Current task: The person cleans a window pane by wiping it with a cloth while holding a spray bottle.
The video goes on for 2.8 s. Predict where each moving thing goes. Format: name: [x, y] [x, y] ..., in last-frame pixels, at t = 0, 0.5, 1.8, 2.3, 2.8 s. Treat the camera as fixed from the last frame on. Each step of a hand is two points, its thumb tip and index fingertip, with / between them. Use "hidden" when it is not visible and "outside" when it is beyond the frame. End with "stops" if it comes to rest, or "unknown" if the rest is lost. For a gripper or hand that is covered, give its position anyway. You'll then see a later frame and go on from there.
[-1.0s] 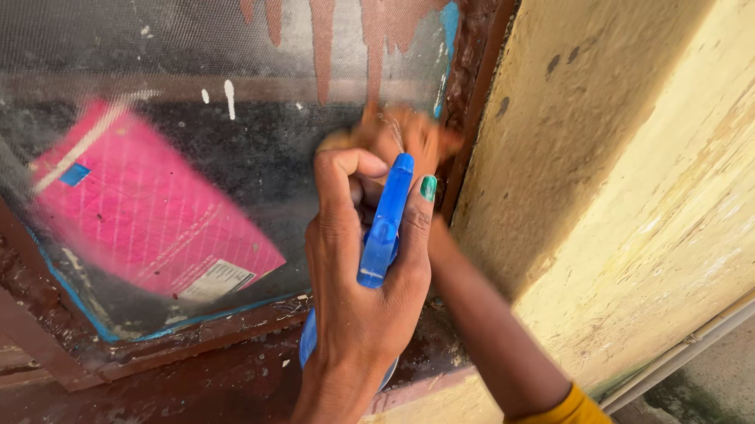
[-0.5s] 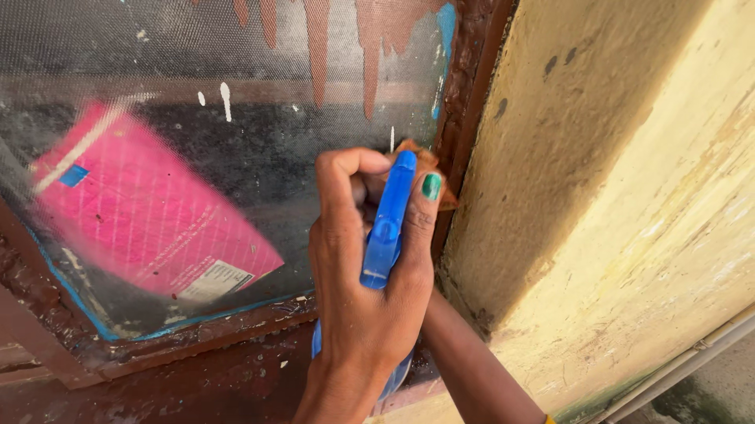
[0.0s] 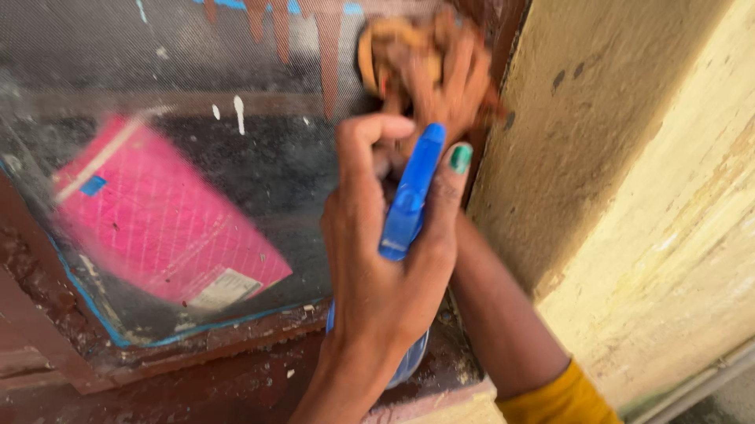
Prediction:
blue spray bottle: [399, 230] [355, 228] [122, 295] [12, 362] outside
orange cloth: [415, 65] [418, 25] [287, 39] [183, 21] [152, 128]
left hand: [459, 158]/[416, 141] [405, 141]/[364, 145] [168, 163]/[105, 176] [76, 230]/outside outside
right hand: [400, 119]/[403, 81] [392, 41]/[391, 14] [246, 75]/[230, 23] [130, 69]/[96, 11] [100, 178]/[80, 125]

